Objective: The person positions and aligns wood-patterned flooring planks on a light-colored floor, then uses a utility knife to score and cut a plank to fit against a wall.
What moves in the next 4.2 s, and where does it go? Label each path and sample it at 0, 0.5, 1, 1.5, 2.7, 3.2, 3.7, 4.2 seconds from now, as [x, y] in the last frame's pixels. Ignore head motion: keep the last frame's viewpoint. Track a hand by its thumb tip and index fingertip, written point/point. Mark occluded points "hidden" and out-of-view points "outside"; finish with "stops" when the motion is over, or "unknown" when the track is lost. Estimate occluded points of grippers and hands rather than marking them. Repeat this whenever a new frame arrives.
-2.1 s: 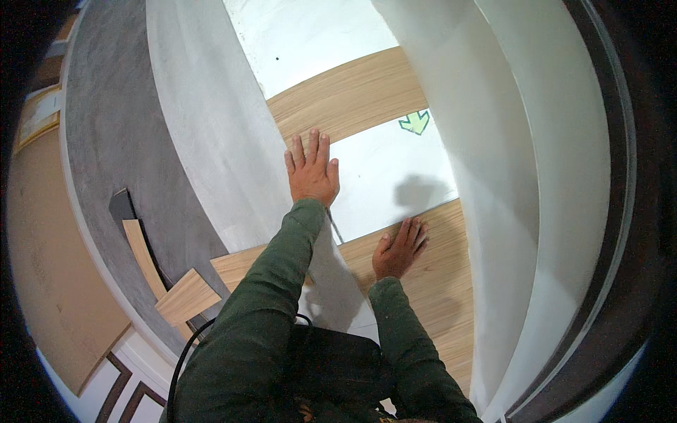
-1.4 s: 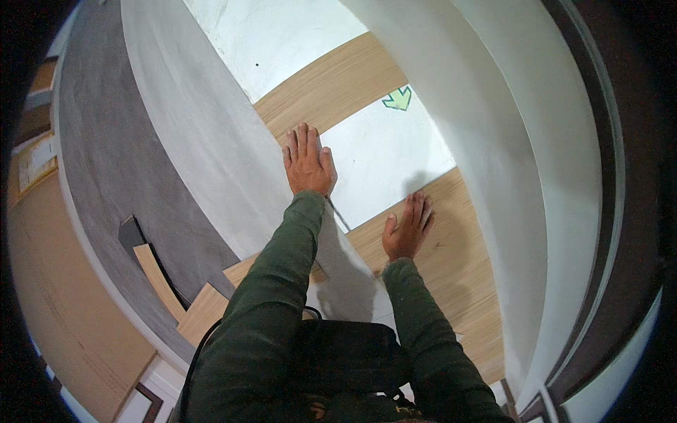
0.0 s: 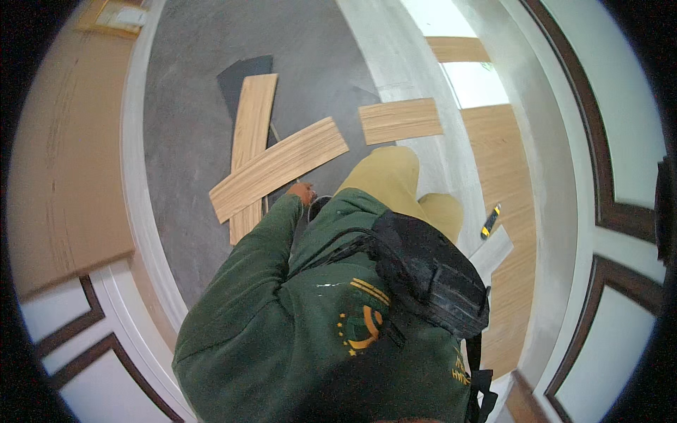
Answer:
short wood-patterned plank offcut: [400, 121] [400, 121] [400, 121] [431, 130] [469, 320] hidden hidden hidden
long wood-patterned plank: [279, 168] [279, 168] [279, 168] [279, 168] hidden [297, 156] [293, 169] [290, 167]
left hand: [320, 195]/[316, 189] [296, 190]/[295, 194] [366, 140]/[362, 137] [384, 137]/[377, 125] [433, 156]/[437, 155] [279, 155]/[275, 153] [289, 174]/[283, 149] [289, 158]/[282, 152]
right hand: [458, 266]/[457, 266] [469, 271]/[469, 272] [464, 295]/[464, 296] [455, 305]/[455, 304] [452, 331]/[451, 330] [438, 317]/[435, 314] [448, 271]/[446, 272] [446, 276]/[444, 277]

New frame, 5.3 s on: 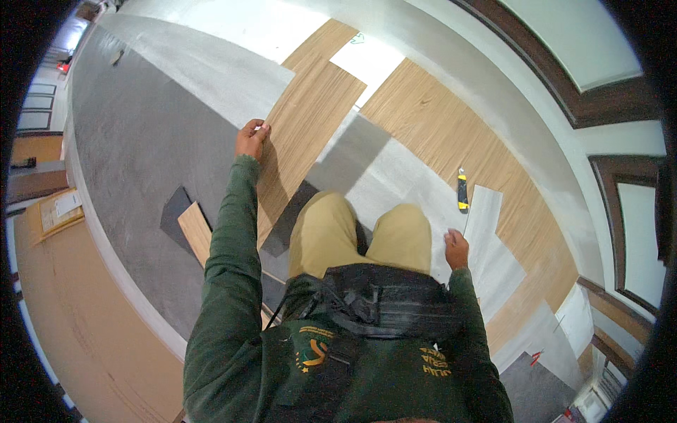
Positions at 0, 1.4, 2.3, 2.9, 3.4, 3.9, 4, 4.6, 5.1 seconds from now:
long wood-patterned plank: [299, 135] [351, 92] [345, 88] [350, 89] [347, 85] [338, 91] [337, 96] [329, 106] [334, 102]
left hand: [267, 125]/[267, 125] [333, 79]/[330, 84] [322, 76]/[323, 79] [332, 77]/[329, 81] [341, 81]/[330, 73] [362, 97]/[340, 81] [357, 104]/[335, 90] [347, 125]/[316, 104] [355, 119]/[327, 92]
right hand: [446, 234]/[448, 229] [416, 144]/[432, 132] [415, 144]/[431, 134] [415, 145]/[430, 136] [417, 143]/[432, 132] stops

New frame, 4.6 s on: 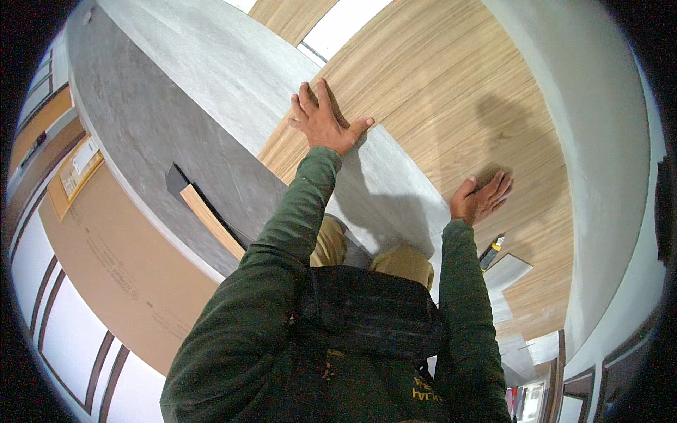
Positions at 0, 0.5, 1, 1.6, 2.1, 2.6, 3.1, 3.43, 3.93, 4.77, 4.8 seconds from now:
long wood-patterned plank: [343, 87] [353, 82] [365, 69] [377, 52] [371, 52] [367, 57] [331, 91] [358, 66] stops
light grey plank: [504, 276] [504, 276] [504, 276] [504, 276] [504, 276] [504, 276] [504, 276] [504, 276] [504, 276] [487, 318] [487, 321]
left hand: [372, 122]/[322, 81] [386, 116]/[342, 61] [387, 112]/[344, 60] [424, 88]/[375, 31] [427, 88]/[378, 32] [429, 89]/[377, 34] [419, 99]/[379, 44] [303, 204]/[292, 178] [283, 232]/[277, 214] [319, 231]/[314, 209] [331, 233]/[327, 208]
right hand: [473, 175]/[503, 170] [473, 175]/[502, 170] [473, 176]/[502, 172] [471, 177]/[499, 172] [469, 180]/[498, 173] [471, 179]/[500, 172] [475, 169]/[504, 164] [487, 190]/[510, 183] [466, 286]/[484, 299] [479, 322]/[481, 324] [480, 324]/[483, 325]

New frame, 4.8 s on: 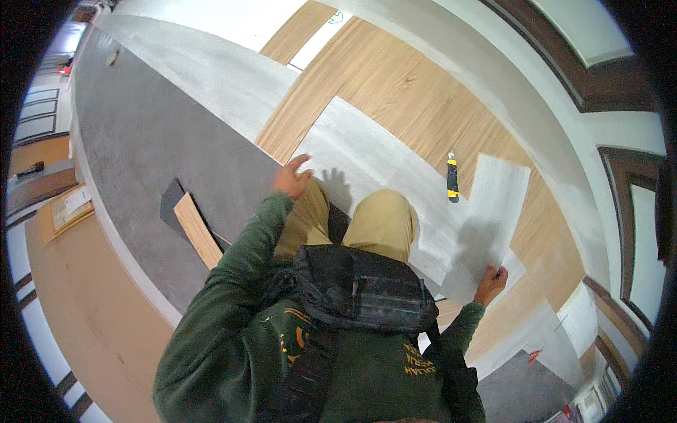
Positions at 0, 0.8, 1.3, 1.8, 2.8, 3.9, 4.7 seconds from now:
light grey plank: [488, 228] [305, 118] [306, 111] [302, 108] [303, 104] [306, 103] [302, 96]
left hand: [315, 174]/[310, 158] [265, 122]/[268, 126] [271, 111]/[273, 114] [264, 110]/[267, 114] [271, 87]/[244, 82] [268, 88]/[242, 82] [273, 84]/[247, 81]
right hand: [491, 264]/[495, 268] [369, 149]/[381, 145] [369, 143]/[380, 140] [362, 141]/[372, 140] [358, 133]/[363, 135] stops

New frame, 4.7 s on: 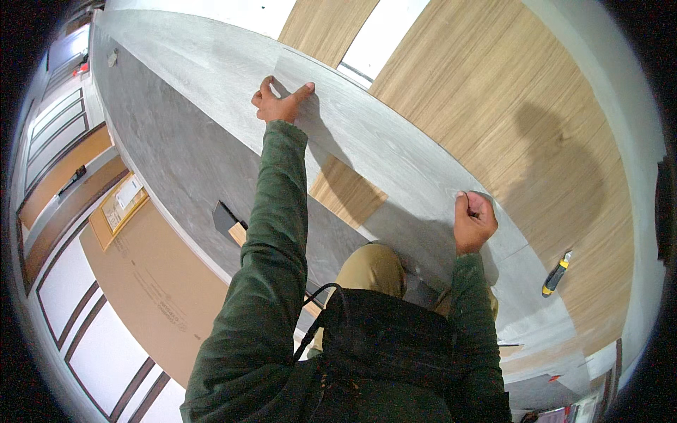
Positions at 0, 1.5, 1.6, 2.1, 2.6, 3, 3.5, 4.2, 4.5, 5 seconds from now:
light grey plank: [372, 141] [378, 141] [377, 142] [380, 141] [381, 143] [380, 141] [368, 131] [367, 134] [359, 129] [362, 124]
left hand: [314, 87]/[270, 81] [330, 67]/[276, 66] [331, 67]/[277, 68] [346, 83]/[340, 66] [347, 86]/[349, 77] [324, 89]/[300, 76] [338, 113]/[310, 96] [337, 117]/[311, 101] [332, 118]/[308, 101] [339, 116]/[315, 100]
right hand: [463, 193]/[468, 195] [461, 194]/[467, 196] [459, 194]/[466, 196] [460, 195]/[467, 195] [459, 196]/[467, 197] [463, 196]/[469, 199] [376, 33]/[386, 37] [432, 72]/[440, 63] outside outside

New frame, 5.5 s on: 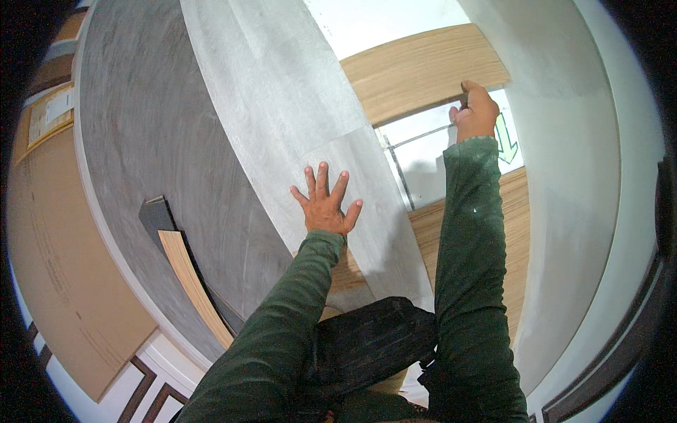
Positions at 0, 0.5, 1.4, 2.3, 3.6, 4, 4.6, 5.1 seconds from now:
light grey plank: [379, 220] [381, 217] [375, 214] [376, 235] [380, 243] [377, 246] [378, 240] [376, 240]
cut wood-patterned plank: [425, 72] [418, 60] [422, 57] [398, 77] stops
left hand: [359, 202]/[346, 174] [362, 203]/[349, 175] [357, 201]/[344, 174] [357, 199]/[343, 170] [358, 173]/[351, 138] [353, 176]/[372, 137] [342, 168]/[369, 139] [339, 155]/[365, 131]
right hand: [464, 83]/[467, 91] [459, 80]/[469, 81] [414, 80]/[437, 59] [438, 280]/[439, 276] [419, 293]/[410, 308] [418, 295]/[410, 308] [416, 296]/[408, 311] [412, 293]/[404, 301]

